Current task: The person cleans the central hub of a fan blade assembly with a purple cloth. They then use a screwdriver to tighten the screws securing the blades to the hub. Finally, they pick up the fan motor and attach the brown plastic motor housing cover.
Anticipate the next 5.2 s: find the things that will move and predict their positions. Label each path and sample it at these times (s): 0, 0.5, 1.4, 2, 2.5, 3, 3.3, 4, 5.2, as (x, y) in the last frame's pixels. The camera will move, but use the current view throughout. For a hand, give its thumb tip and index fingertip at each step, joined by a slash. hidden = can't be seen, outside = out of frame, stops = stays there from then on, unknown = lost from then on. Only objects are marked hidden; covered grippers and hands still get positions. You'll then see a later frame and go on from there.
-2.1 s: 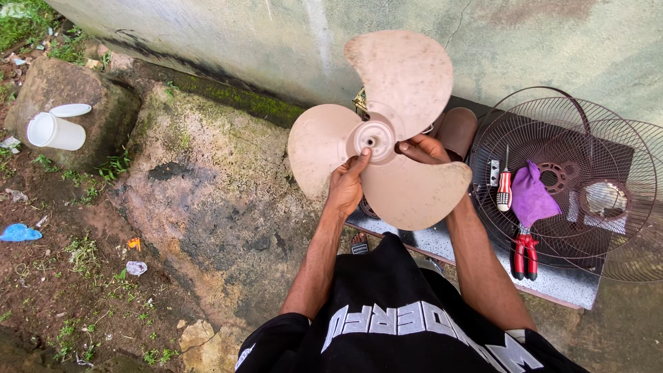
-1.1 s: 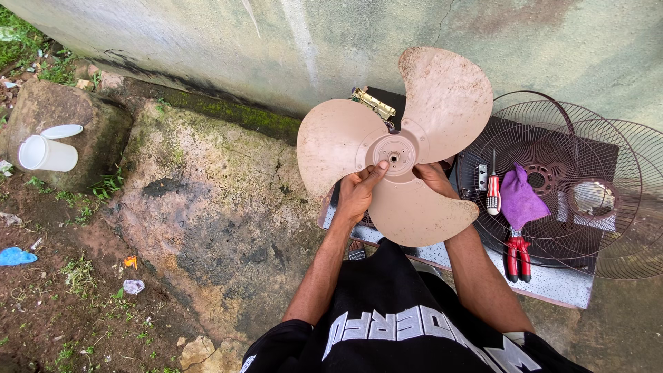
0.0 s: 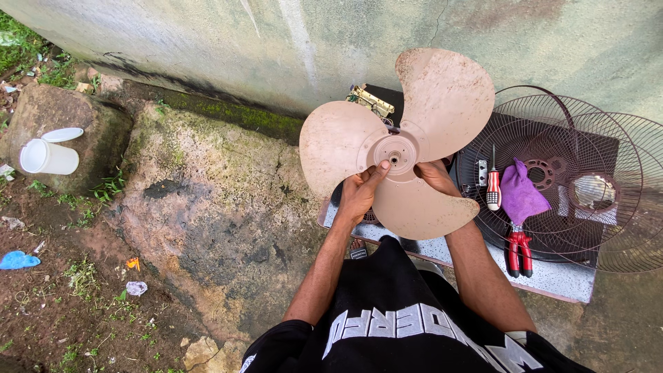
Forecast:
beige three-blade fan propeller: (395, 160) (375, 153) (389, 166) (393, 167) (393, 167) (388, 163) (399, 164) (408, 162) (367, 155)
screwdriver with stars-and-stripes handle: (493, 183) (493, 183) (493, 183) (493, 183) (493, 183) (493, 183) (494, 179) (496, 179) (418, 160)
left hand: (386, 167)/(389, 170) (368, 163)/(373, 168) (379, 171)/(379, 180) (383, 172)/(380, 174) (383, 174)/(384, 180) (382, 172)/(382, 171) (392, 170)/(392, 167) (401, 169)/(402, 171) (357, 163)/(358, 188)
right hand: (416, 155)/(405, 152) (437, 152)/(427, 148) (405, 159)/(402, 152) (403, 159)/(404, 151) (402, 160)/(403, 154) (457, 155)/(459, 151) (485, 190)/(502, 181) (496, 184)/(492, 182) (427, 164)/(428, 148)

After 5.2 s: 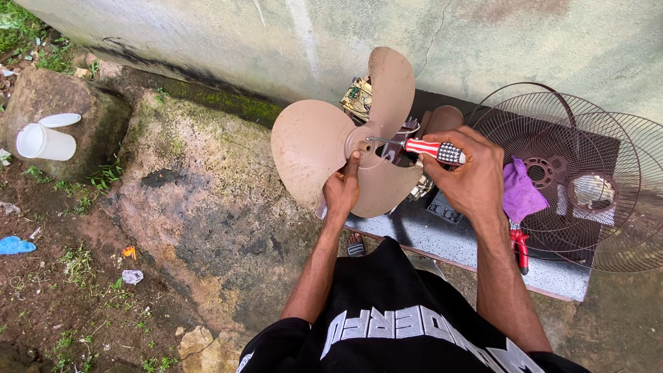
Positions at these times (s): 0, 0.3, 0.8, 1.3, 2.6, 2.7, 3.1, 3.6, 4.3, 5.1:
beige three-blade fan propeller: (367, 147) (368, 148) (369, 151) (369, 151) (374, 147) (374, 147) (375, 144) (380, 141) stops
screwdriver with stars-and-stripes handle: (418, 147) (419, 146) (416, 144) (430, 138) (458, 141) (450, 142) (436, 162) (431, 163) (434, 178) (422, 180)
left hand: (357, 155)/(358, 181) (358, 157)/(359, 183) (360, 158)/(358, 183) (361, 159)/(357, 189) (365, 154)/(362, 172) (366, 154)/(360, 172) (366, 151)/(359, 159) (370, 151)/(366, 150) stops
right hand: (427, 154)/(428, 138) (426, 156)/(426, 141) (425, 155)/(426, 145) (423, 143)/(438, 118) (442, 148)/(455, 134) (435, 158)/(444, 145) (429, 186)/(440, 167) (419, 182)/(414, 162) (423, 182)/(413, 166) (417, 185)/(409, 174)

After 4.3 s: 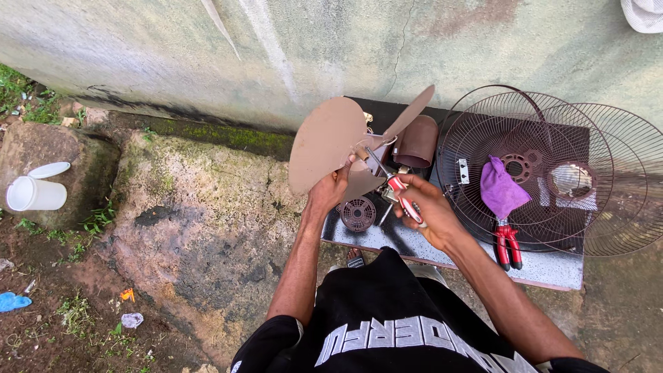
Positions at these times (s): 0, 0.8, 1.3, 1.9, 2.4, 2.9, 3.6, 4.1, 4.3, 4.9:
beige three-blade fan propeller: (362, 152) (361, 155) (360, 155) (360, 158) (361, 159) (356, 163) (291, 187) (294, 199) (294, 197) (302, 189)
screwdriver with stars-and-stripes handle: (399, 188) (395, 190) (397, 189) (397, 196) (385, 182) (387, 186) (362, 193) (352, 189) (353, 189) (364, 183)
left hand: (352, 162)/(351, 160) (349, 164)/(348, 161) (348, 163)/(347, 162) (351, 167)/(349, 164) (353, 169)/(353, 166) (344, 169)/(342, 165) (283, 191)/(290, 203) (285, 203)/(292, 210) (285, 202)/(293, 207) (290, 196)/(301, 198)
right hand: (403, 187)/(393, 172) (399, 190)/(391, 180) (395, 188)/(391, 177) (399, 186)/(387, 175) (399, 197)/(386, 171) (386, 189)/(377, 173) (357, 198)/(355, 195) (345, 192)/(347, 190) (348, 194)/(350, 191) (358, 187)/(362, 183)

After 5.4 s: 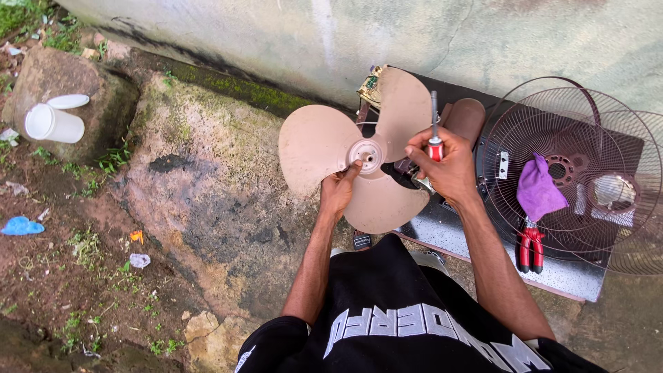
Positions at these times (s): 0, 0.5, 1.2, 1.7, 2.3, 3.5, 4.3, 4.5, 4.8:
beige three-blade fan propeller: (368, 157) (400, 167) (405, 168) (406, 167) (391, 160) (393, 168) (397, 172) stops
screwdriver with stars-and-stripes handle: (436, 148) (424, 161) (431, 159) (438, 155) (444, 166) (421, 165) (408, 165) (409, 166) (413, 164)
left hand: (358, 165)/(360, 176) (394, 170)/(392, 175) (401, 171)/(396, 174) (400, 171)/(396, 169) (384, 161)/(375, 161) (387, 166)/(382, 168) (392, 173)/(387, 174) stops
right hand: (408, 150)/(410, 146) (406, 165)/(403, 157) (409, 163)/(412, 158) (412, 163)/(425, 148) (438, 175)/(440, 159) (407, 169)/(411, 160) (405, 171)/(403, 160) (403, 169)/(404, 159) (402, 164)/(407, 161)

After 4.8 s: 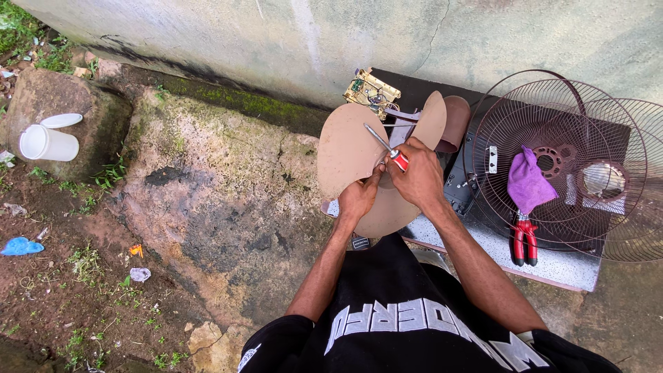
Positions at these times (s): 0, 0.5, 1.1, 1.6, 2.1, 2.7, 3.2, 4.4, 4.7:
beige three-blade fan propeller: (387, 170) (387, 169) (374, 159) (366, 156) (367, 156) (368, 156) (358, 151) stops
screwdriver with stars-and-stripes handle: (400, 160) (399, 160) (414, 163) (405, 167) (404, 167) (404, 164) (402, 157) stops
left hand: (382, 168)/(378, 167) (381, 169)/(376, 168) (367, 161)/(362, 168) (359, 159)/(354, 168) (360, 158)/(354, 163) (360, 161)/(357, 168) (352, 155)/(346, 161) stops
right hand: (389, 161)/(394, 157) (388, 160)/(395, 158) (414, 175)/(411, 156) (405, 173)/(402, 160) (406, 174)/(402, 160) (415, 162)/(420, 154) (423, 157)/(430, 141) (419, 153)/(426, 142) (420, 159)/(421, 152)

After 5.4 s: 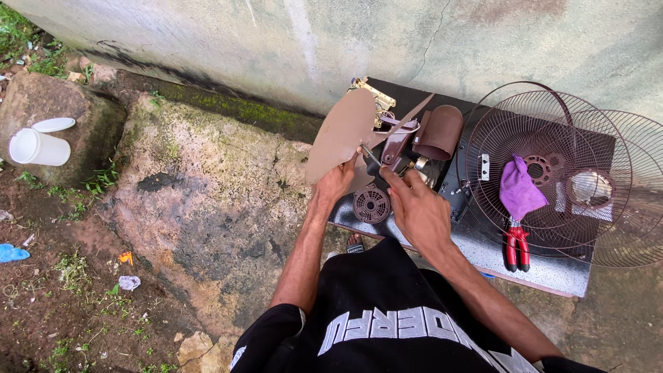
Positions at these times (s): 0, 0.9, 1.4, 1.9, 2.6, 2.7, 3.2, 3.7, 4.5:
beige three-blade fan propeller: (366, 147) (369, 155) (369, 155) (365, 153) (369, 164) (369, 165) (335, 165) (294, 178) (297, 182)
screwdriver with stars-and-stripes handle: (385, 170) (390, 190) (394, 190) (390, 192) (382, 195) (389, 199) (376, 193) (357, 175) (359, 154)
left hand: (357, 152)/(351, 152) (358, 159)/(354, 158) (361, 160)/(357, 160) (355, 161)/(351, 160) (360, 168)/(357, 163) (360, 169)/(355, 165) (327, 171)/(329, 178) (286, 183)/(285, 188) (291, 186)/(289, 184)
right hand: (389, 188)/(389, 172) (391, 192)/(384, 173) (394, 194)/(389, 178) (392, 193)/(384, 188) (385, 200)/(379, 178) (384, 200)/(378, 178) (374, 195)/(367, 192) (354, 177)/(355, 177) (349, 159)/(354, 158)

